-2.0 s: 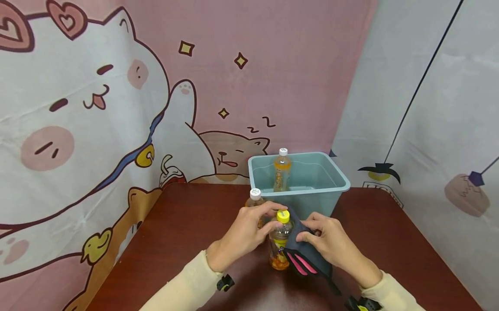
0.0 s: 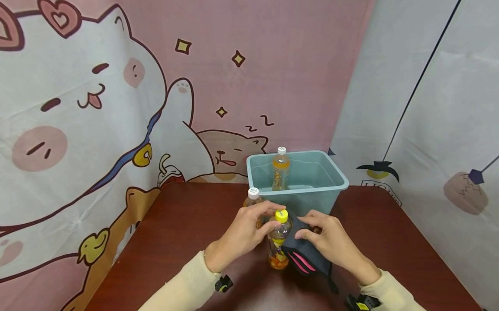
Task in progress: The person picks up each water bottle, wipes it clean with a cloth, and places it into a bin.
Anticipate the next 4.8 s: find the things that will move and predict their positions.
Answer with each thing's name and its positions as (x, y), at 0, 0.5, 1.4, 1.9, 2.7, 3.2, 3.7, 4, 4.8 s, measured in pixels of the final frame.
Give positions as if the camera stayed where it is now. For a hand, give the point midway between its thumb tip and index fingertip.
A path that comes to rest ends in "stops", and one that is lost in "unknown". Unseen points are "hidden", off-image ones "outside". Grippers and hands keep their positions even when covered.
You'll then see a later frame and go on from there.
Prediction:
dark gray and pink cloth: (305, 250) (301, 243) (304, 247) (306, 258) (305, 272) (306, 272) (306, 264) (306, 253) (304, 244)
right hand: (298, 230) (295, 222) (299, 227) (300, 240) (294, 259) (294, 258) (297, 244) (300, 233) (296, 222)

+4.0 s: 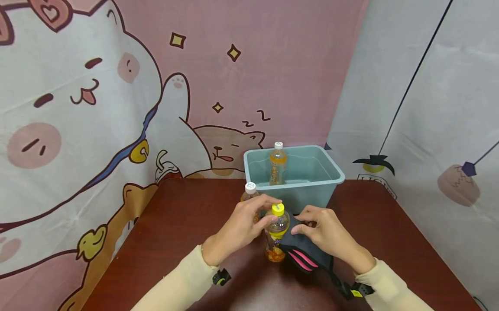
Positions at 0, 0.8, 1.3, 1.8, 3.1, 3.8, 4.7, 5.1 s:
dark gray and pink cloth: (302, 246) (300, 238) (302, 234) (307, 230) (301, 241) (301, 257) (303, 263) (302, 255)
right hand: (296, 227) (292, 216) (300, 215) (306, 212) (295, 220) (292, 242) (291, 245) (293, 235)

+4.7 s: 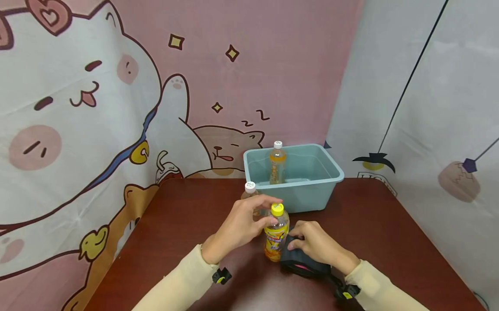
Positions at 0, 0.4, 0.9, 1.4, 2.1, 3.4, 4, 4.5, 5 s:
dark gray and pink cloth: (302, 261) (301, 253) (300, 237) (297, 236) (300, 238) (303, 261) (302, 255) (301, 241) (295, 236)
right hand: (291, 244) (293, 233) (295, 218) (291, 215) (296, 221) (290, 248) (293, 237) (296, 222) (291, 214)

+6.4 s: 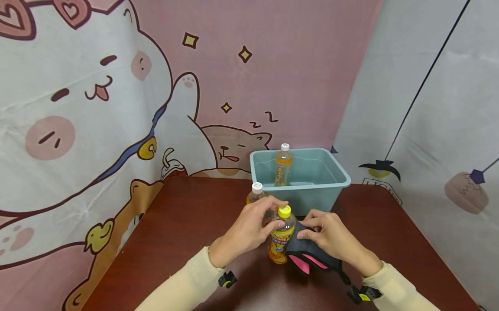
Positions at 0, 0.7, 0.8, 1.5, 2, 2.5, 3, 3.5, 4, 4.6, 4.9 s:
dark gray and pink cloth: (309, 251) (307, 265) (306, 264) (307, 253) (307, 241) (303, 237) (300, 237) (299, 238) (301, 237) (309, 232) (304, 234)
right hand: (302, 231) (295, 251) (295, 252) (299, 235) (302, 222) (299, 213) (300, 217) (297, 219) (302, 220) (309, 215) (302, 216)

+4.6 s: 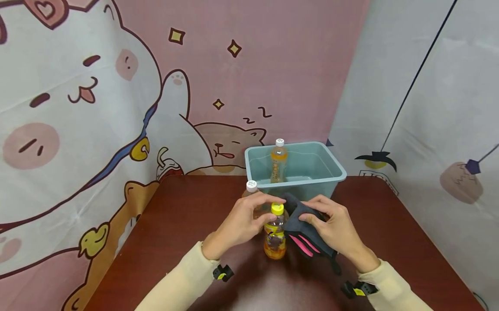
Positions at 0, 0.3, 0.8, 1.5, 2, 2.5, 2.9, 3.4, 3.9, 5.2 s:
dark gray and pink cloth: (304, 230) (299, 232) (297, 233) (301, 246) (302, 260) (301, 257) (303, 247) (298, 235) (299, 237) (302, 261)
right hand: (304, 213) (297, 213) (293, 214) (294, 227) (289, 247) (291, 240) (294, 226) (293, 215) (294, 219) (290, 249)

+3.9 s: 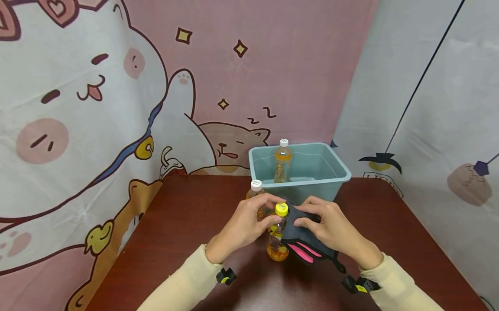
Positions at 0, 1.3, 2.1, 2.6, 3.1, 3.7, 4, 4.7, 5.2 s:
dark gray and pink cloth: (304, 237) (306, 262) (306, 255) (307, 243) (303, 235) (303, 235) (305, 238) (307, 262) (307, 261)
right hand: (299, 219) (294, 250) (298, 236) (300, 223) (298, 215) (298, 217) (300, 221) (295, 248) (295, 246)

